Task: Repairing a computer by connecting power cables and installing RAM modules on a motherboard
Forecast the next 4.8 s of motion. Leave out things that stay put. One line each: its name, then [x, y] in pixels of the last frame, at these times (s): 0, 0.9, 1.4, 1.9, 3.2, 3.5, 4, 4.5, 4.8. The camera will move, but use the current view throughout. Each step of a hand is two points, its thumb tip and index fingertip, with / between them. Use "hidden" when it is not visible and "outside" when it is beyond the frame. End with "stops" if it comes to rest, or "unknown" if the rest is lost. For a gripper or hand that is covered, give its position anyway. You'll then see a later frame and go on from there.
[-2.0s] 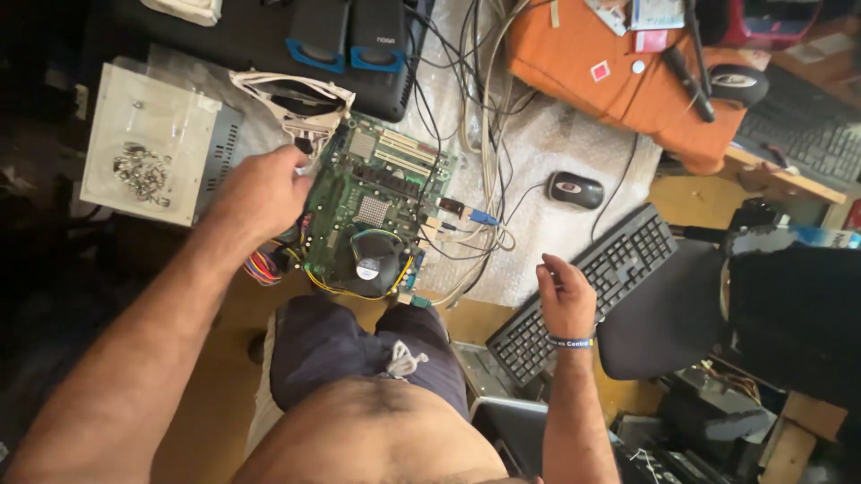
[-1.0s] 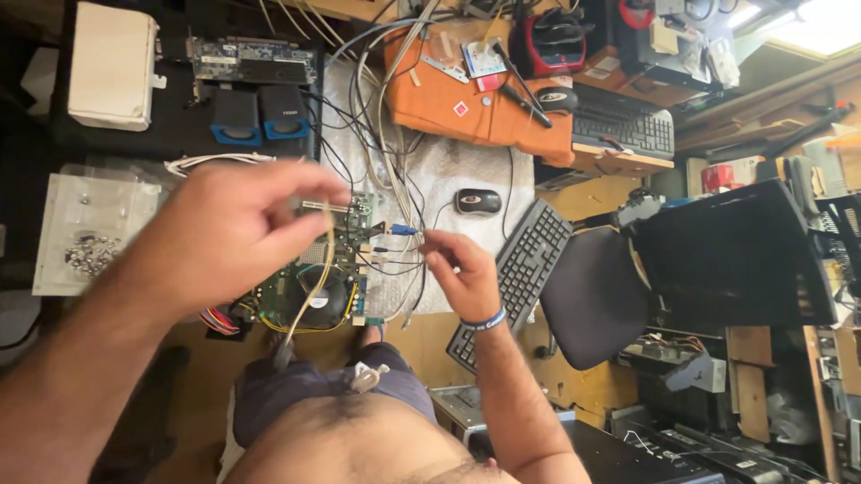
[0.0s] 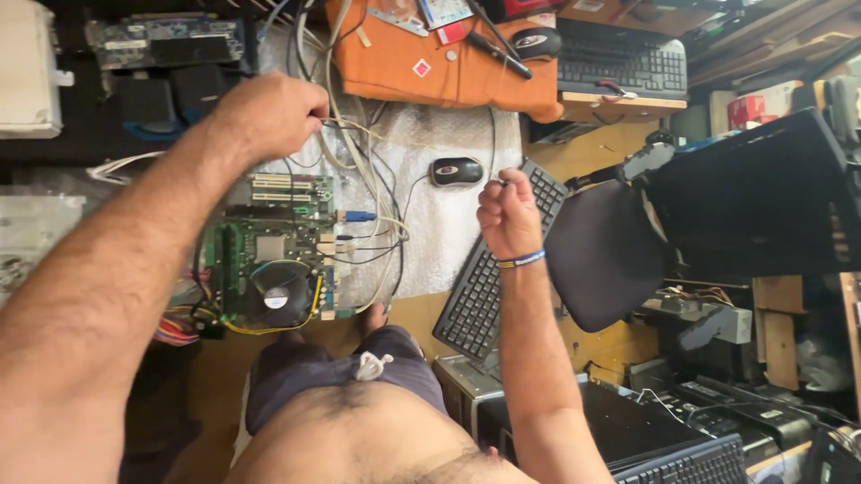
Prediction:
thin white cable: [358, 129] [418, 152] [396, 139] [409, 143] [405, 150] [404, 150] [386, 140] stops
left hand: [316, 125]/[321, 127] [208, 387]/[218, 372] [212, 405]/[217, 393] [212, 399]/[216, 390] [214, 395]/[217, 386] [213, 399]/[215, 388] [209, 418]/[213, 408] stops
right hand: [508, 186]/[507, 176] [491, 165]/[495, 149] [462, 158]/[466, 142] [466, 161]/[468, 145] [462, 170]/[465, 155] [464, 167]/[467, 152] [451, 140]/[452, 127] [443, 141]/[446, 126] [443, 142]/[445, 129]

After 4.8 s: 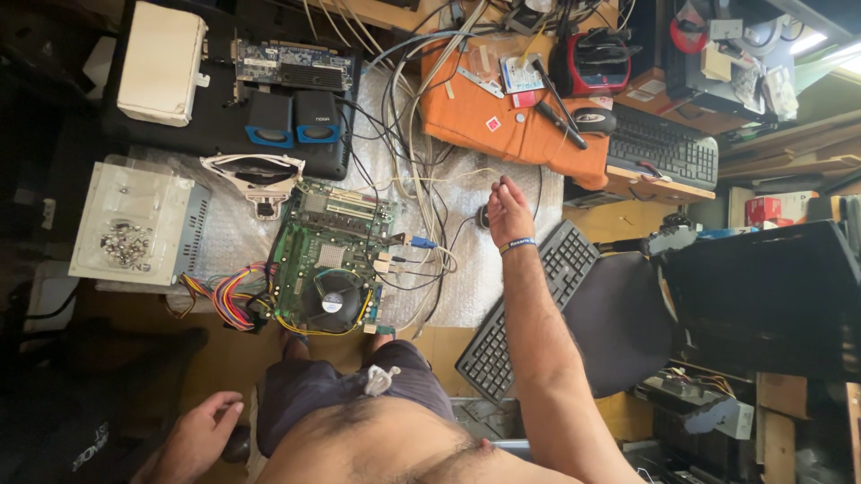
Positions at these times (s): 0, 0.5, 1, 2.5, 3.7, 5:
thin white cable: [443, 179] [444, 180] [423, 192] hidden hidden hidden
left hand: [237, 408]/[241, 400] [239, 409]/[243, 403] [258, 390]/[263, 381] [292, 318]/[296, 331] [287, 324]/[290, 341] [288, 253]/[290, 246]
right hand: [500, 188]/[503, 177] [499, 187]/[502, 177] [490, 210]/[490, 200] [436, 310]/[426, 299] [293, 314]/[294, 278] [319, 260]/[314, 238]

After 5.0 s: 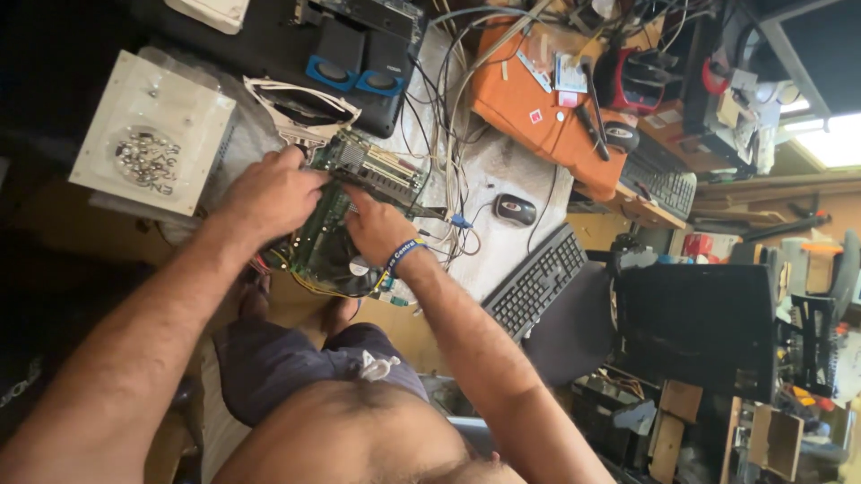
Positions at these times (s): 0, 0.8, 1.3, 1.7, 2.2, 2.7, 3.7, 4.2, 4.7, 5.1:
left hand: [320, 201]/[321, 194] [330, 183]/[313, 178] [326, 181]/[315, 178] [326, 180]/[318, 177] [327, 179]/[320, 176] [327, 175]/[320, 179] [326, 215]/[321, 194] [325, 221]/[311, 202] stops
right hand: [349, 216]/[344, 191] [357, 216]/[342, 192] [368, 219]/[342, 192] [365, 220]/[344, 190] [367, 217]/[342, 190] [366, 216]/[343, 190] [369, 217]/[344, 192] [369, 219]/[343, 191] [369, 220]/[344, 191] [360, 222]/[343, 191]

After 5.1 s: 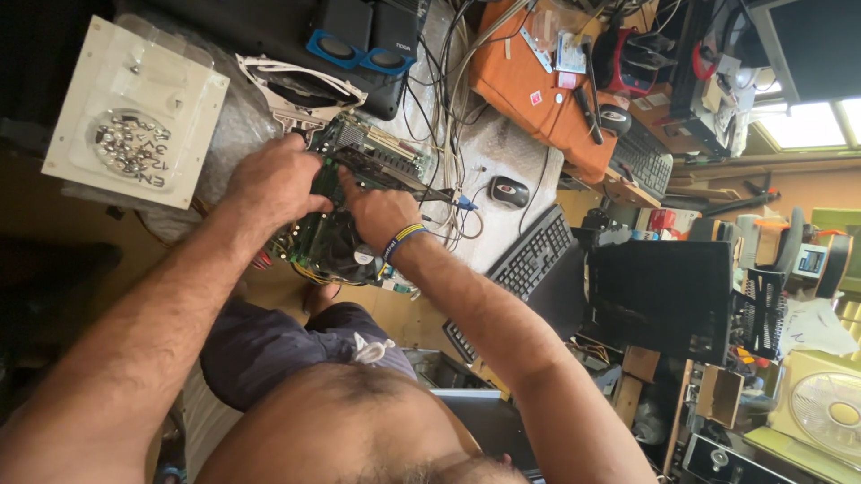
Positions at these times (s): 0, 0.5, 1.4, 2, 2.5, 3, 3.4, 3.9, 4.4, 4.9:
left hand: [327, 210]/[309, 183] [327, 207]/[310, 183] [332, 213]/[311, 180] [337, 228]/[310, 174] [337, 229]/[303, 188] [335, 226]/[300, 186] [333, 227]/[303, 184] [332, 236]/[316, 186] [297, 265]/[296, 246] [305, 298]/[300, 279]
right hand: [361, 207]/[342, 174] [369, 208]/[343, 182] [377, 206]/[345, 179] [377, 202]/[343, 178] [380, 201]/[344, 177] [381, 195]/[343, 170] [381, 194]/[344, 168] [384, 216]/[346, 190] [321, 218]/[332, 220] [309, 224]/[322, 224]

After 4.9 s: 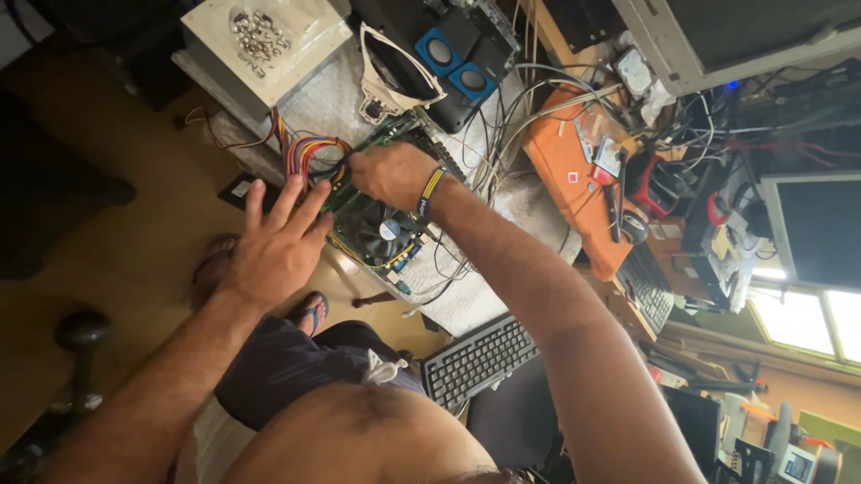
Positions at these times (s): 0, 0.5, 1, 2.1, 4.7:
pair of dark green RAM sticks: [343, 192] [349, 189] [515, 291] [443, 290] [443, 290]
left hand: [323, 240]/[330, 216] [324, 242]/[330, 216] [341, 204]/[328, 206] [467, 318]/[453, 319] unknown
right hand: [357, 178]/[367, 184] [374, 179]/[379, 179] [526, 295]/[531, 303] [531, 386]/[533, 380] outside

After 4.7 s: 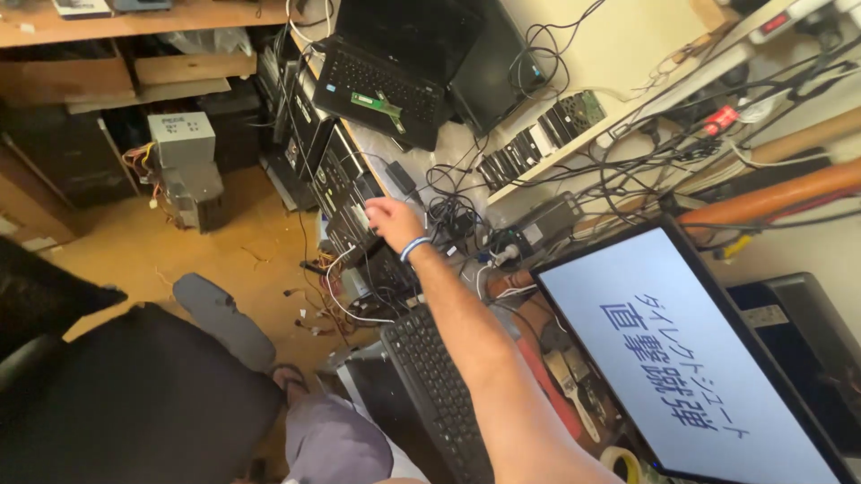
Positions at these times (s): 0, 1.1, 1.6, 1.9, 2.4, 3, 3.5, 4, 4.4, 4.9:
green RAM stick with white label: [377, 105] [377, 105] [388, 110] [402, 92] outside outside outside outside outside outside
green RAM stick with red and white label: [382, 108] [382, 108] [389, 113] [404, 95] outside outside outside outside outside outside
right hand: [372, 211]/[366, 203] [396, 153]/[401, 126] [394, 143]/[397, 139] [410, 122]/[413, 123] [108, 339]/[96, 333] outside outside outside outside outside

